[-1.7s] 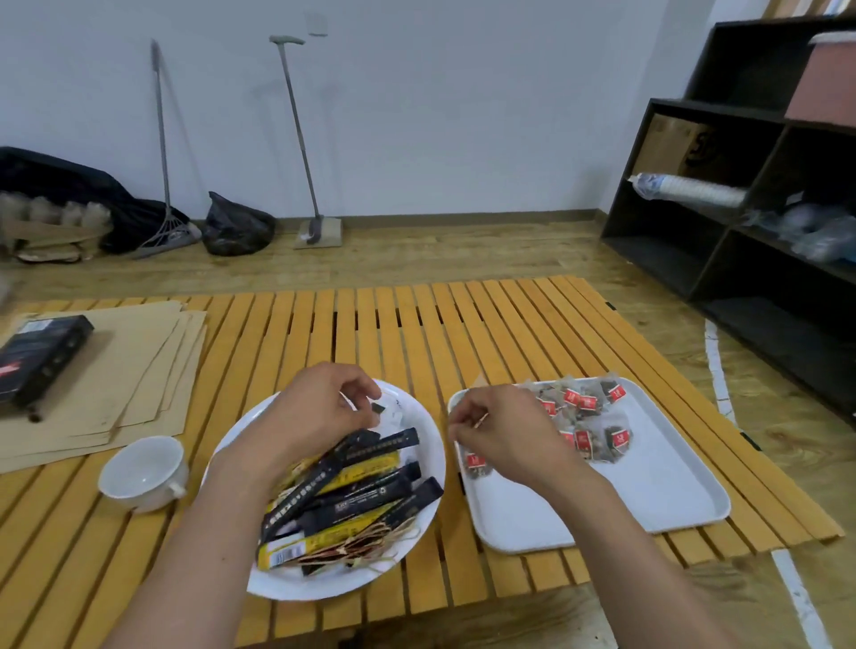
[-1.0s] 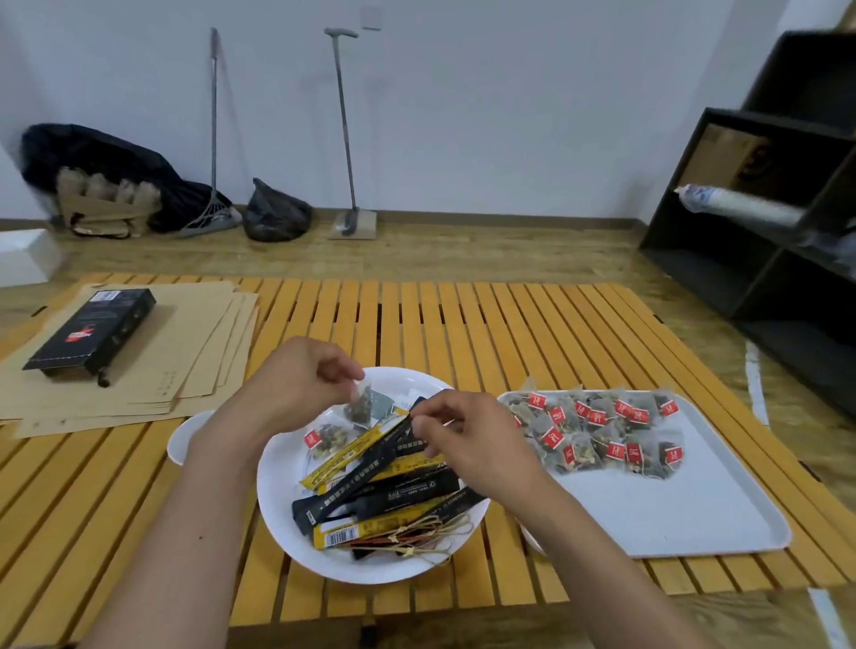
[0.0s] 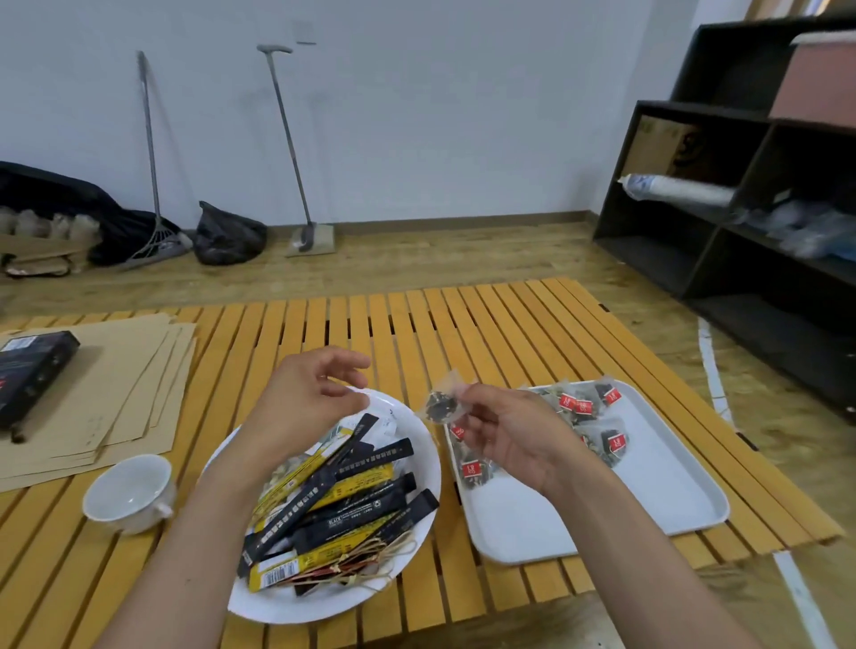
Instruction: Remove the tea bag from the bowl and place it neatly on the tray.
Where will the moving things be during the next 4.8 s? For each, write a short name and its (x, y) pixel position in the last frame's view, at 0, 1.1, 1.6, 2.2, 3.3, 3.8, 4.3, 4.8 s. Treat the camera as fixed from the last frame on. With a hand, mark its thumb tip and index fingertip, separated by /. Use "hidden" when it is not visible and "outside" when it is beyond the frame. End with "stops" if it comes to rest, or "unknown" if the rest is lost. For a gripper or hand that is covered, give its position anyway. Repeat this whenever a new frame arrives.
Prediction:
pyramid tea bag with red tag: (443, 403) (455, 406) (525, 401) hidden hidden (635, 422) (625, 393) (593, 372)
pyramid tea bag with red tag: hidden (390, 403) (456, 408) (524, 422) (528, 423) (523, 421) (529, 427) (519, 419)
left hand: (367, 401)/(370, 365) (382, 398)/(378, 401) (444, 397)/(440, 404) (526, 426)/(517, 431) (527, 429)/(522, 434) (525, 424)/(521, 430) (523, 412)/(520, 426) (521, 407)/(513, 408)
right hand: (454, 398)/(447, 399) (463, 411)/(447, 409) (515, 385)/(493, 390) (658, 386)/(654, 400) (653, 455)/(659, 450) (648, 419)/(643, 400) (630, 388)/(633, 375) (608, 380)/(614, 378)

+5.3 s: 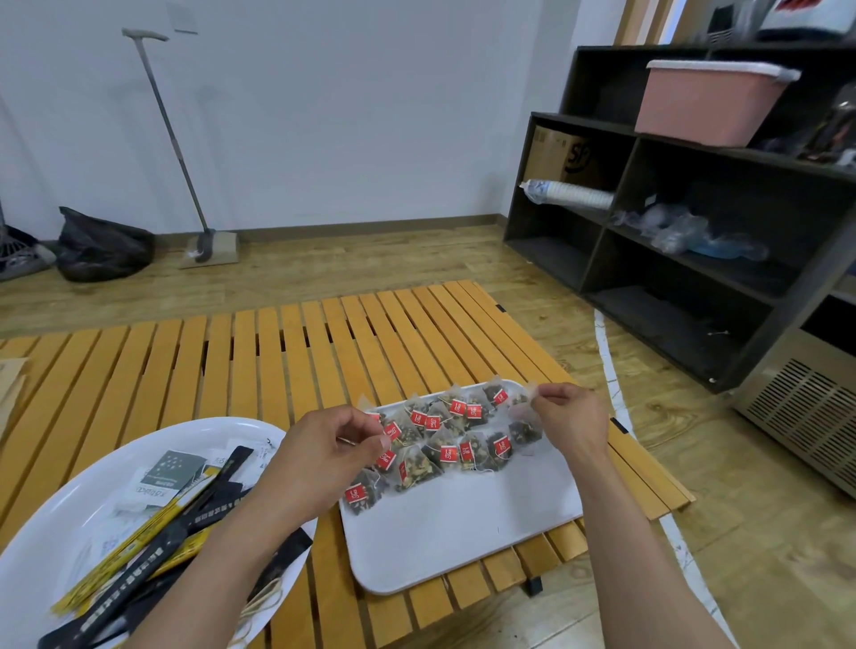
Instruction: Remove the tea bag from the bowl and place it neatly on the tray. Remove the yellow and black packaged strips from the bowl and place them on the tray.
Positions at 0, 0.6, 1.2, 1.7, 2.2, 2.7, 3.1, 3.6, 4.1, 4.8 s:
bunch of black and yellow stick packets: (154, 546) (154, 546) (154, 546) (154, 546) (86, 618) (129, 564) (130, 547) (137, 528) (138, 521) (156, 523)
left hand: (388, 437)/(385, 438) (402, 469)/(395, 466) (408, 503)/(414, 478) (381, 502)/(383, 498) (167, 590)/(154, 517) (162, 588)/(185, 503) (167, 587)/(199, 467) (168, 540)/(199, 487) (200, 532)/(204, 514) (264, 475)/(253, 513)
right hand: (538, 401)/(536, 393) (539, 427)/(542, 437) (482, 482)/(453, 473) (449, 485)/(431, 481) (230, 571)/(228, 509) (242, 533)/(233, 501) (226, 513)/(222, 478) (215, 504)/(214, 472) (227, 479)/(234, 440) (306, 475)/(299, 457)

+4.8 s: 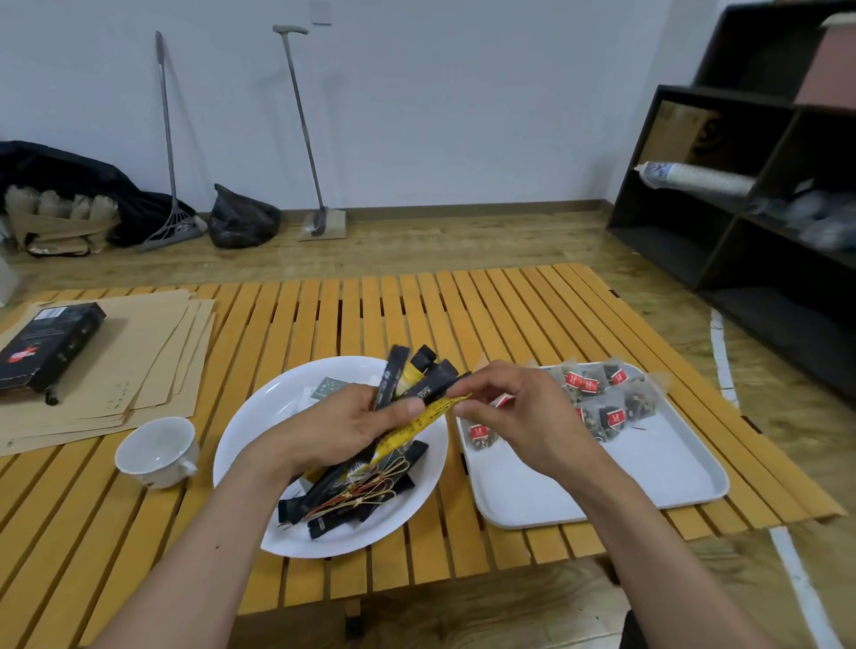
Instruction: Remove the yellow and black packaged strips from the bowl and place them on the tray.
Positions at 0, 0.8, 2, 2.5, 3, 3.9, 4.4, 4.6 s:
yellow Nescafe stick packet: (417, 424) (493, 411) (523, 443) (536, 439) stops
yellow Nescafe stick packet: hidden (411, 368) (432, 377) (456, 400) (456, 404) (530, 407) (530, 466) (528, 467)
yellow Nescafe stick packet: hidden hidden hidden hidden hidden (449, 416) (450, 401) (452, 398)
bunch of black and yellow stick packets: (388, 408) (404, 396) (432, 390) (444, 416) (442, 422) (429, 406) (433, 396) (433, 393)
left hand: (424, 403)/(410, 434) (440, 422)/(422, 414) (460, 409)/(438, 416) (467, 444)/(453, 432) (461, 454)/(451, 440) (448, 435)/(433, 429) (449, 419)/(430, 419) (453, 416)/(433, 418)
right hand: (455, 410)/(449, 394) (530, 404)/(526, 402) (524, 439)/(552, 441) (473, 378)/(475, 387) (477, 391)/(476, 395) (584, 404)/(577, 407) (566, 448)/(597, 458) (559, 467)/(590, 468)

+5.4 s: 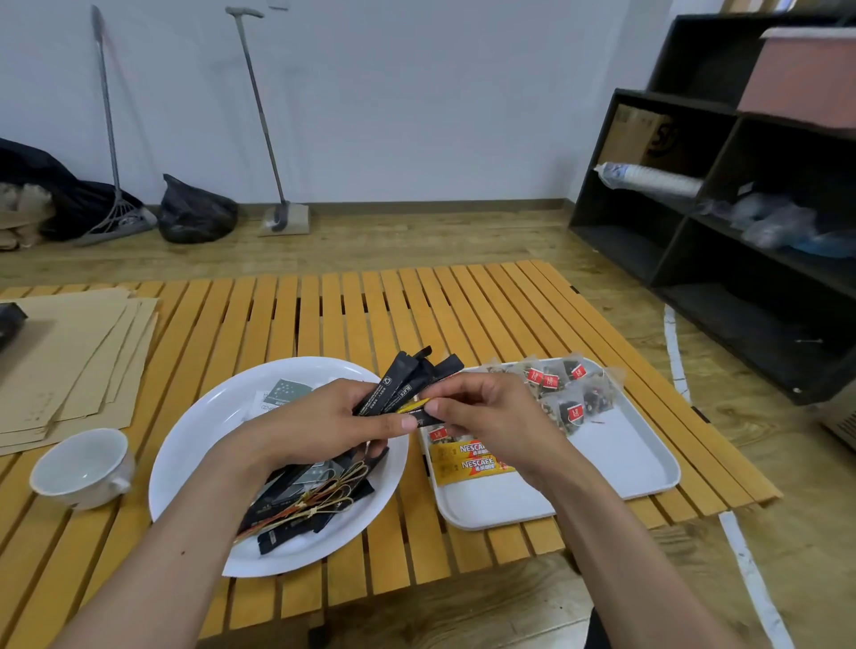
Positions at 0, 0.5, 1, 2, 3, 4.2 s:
yellow Nescafe stick packet: (413, 405) (455, 391) (471, 388) (479, 443) (492, 485) (500, 482)
black stick packet: hidden (419, 401) (418, 389) (450, 371) (454, 395) (457, 410)
bunch of black and yellow stick packets: (388, 395) (377, 381) (378, 375) (399, 360) (413, 378) (403, 376)
left hand: (420, 418)/(393, 434) (401, 404)/(400, 411) (401, 389)/(406, 393) (434, 376)/(417, 417) (442, 395)/(442, 416) (428, 395)/(414, 422)
right hand: (429, 406)/(423, 400) (503, 381)/(496, 385) (495, 393)/(488, 384) (475, 438)/(465, 404) (531, 476)/(545, 466) (496, 418)/(489, 402)

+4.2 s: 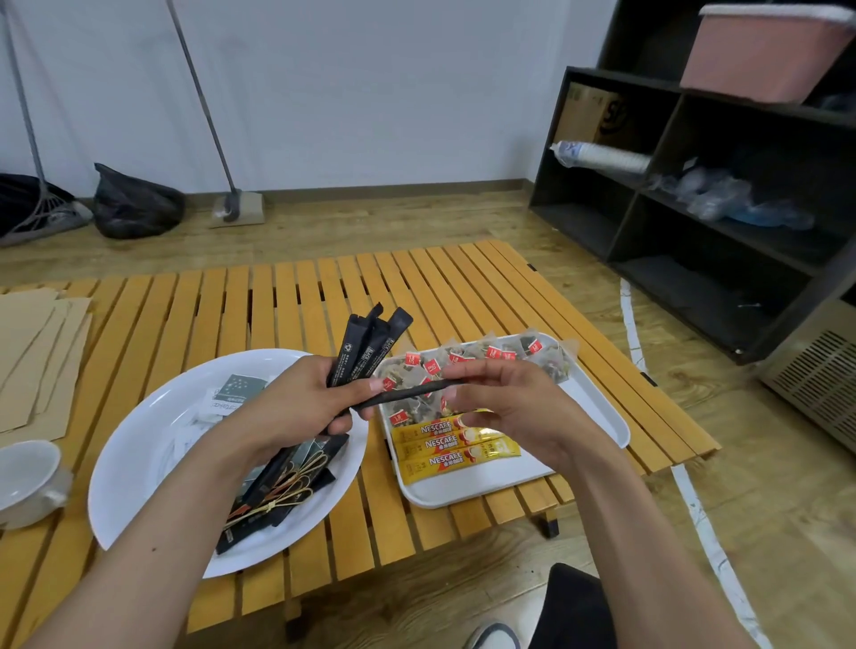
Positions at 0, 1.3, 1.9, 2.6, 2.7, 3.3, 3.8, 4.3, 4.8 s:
black stick packet: (412, 391) (434, 392) (444, 409) (441, 427) stops
black stick packet: hidden hidden hidden (412, 372) (421, 387) (420, 381) (421, 388) (461, 400) (457, 371)
bunch of black and yellow stick packets: (354, 361) (366, 366) (367, 370) (369, 376) (372, 377) (351, 357) (351, 351) (372, 362) (386, 370)
left hand: (381, 379)/(369, 406) (405, 412)/(383, 406) (396, 389)/(382, 408) (389, 393)/(392, 390) (392, 393)/(400, 392) (371, 385)/(370, 393) (374, 375)/(369, 387) (399, 387)/(404, 381) (417, 408)/(407, 403)
right hand: (451, 397)/(443, 381) (450, 390)/(467, 378) (490, 406)/(489, 395) (469, 378)/(474, 369) (451, 389)/(449, 364) (467, 375)/(462, 377) (460, 402)/(461, 395) (441, 382)/(448, 373) (472, 353)/(471, 349)

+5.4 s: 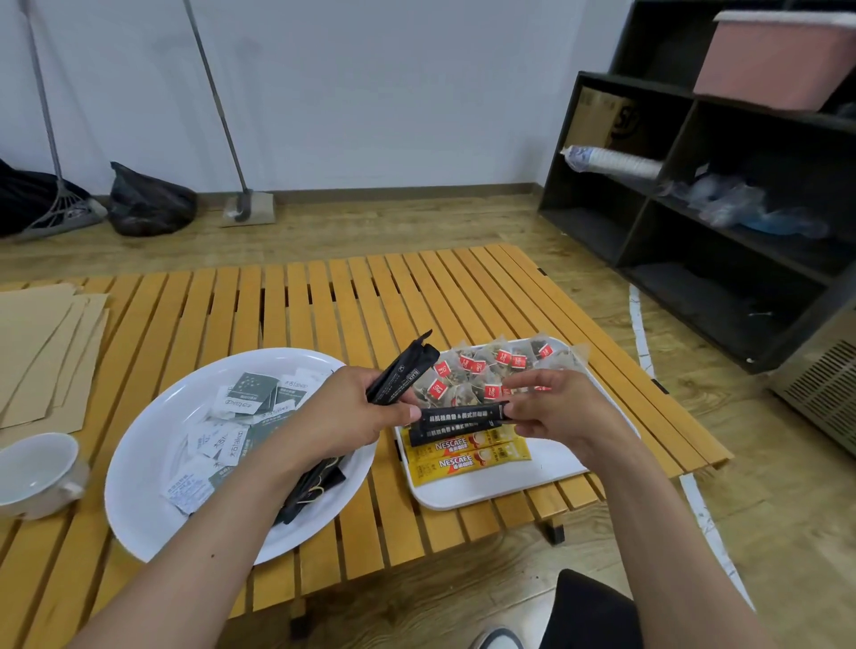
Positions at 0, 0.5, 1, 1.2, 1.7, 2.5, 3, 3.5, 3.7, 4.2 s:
black stick packet: (461, 415) (460, 441) stops
black stick packet: hidden (410, 377) (429, 398) (434, 393) (437, 395) (460, 396) (460, 433) (463, 451) stops
bunch of black and yellow stick packets: (397, 377) (383, 376) (394, 386) (385, 375) (381, 370) (380, 366) (390, 384) (396, 388) (400, 383) (403, 382)
left hand: (416, 405)/(412, 406) (406, 385)/(402, 390) (420, 406)/(416, 410) (407, 390)/(410, 392) (404, 381)/(394, 407) (424, 407)/(410, 398) (418, 422)/(407, 426) (400, 378)/(394, 399) stops
right hand: (508, 413)/(505, 392) (499, 425)/(507, 400) (451, 399)/(456, 387) (465, 396)/(463, 371) (478, 388)/(480, 403) (468, 392)/(475, 377) (506, 433)/(498, 425) (496, 445)/(503, 429) (490, 447)/(502, 424) (481, 451)/(492, 430)

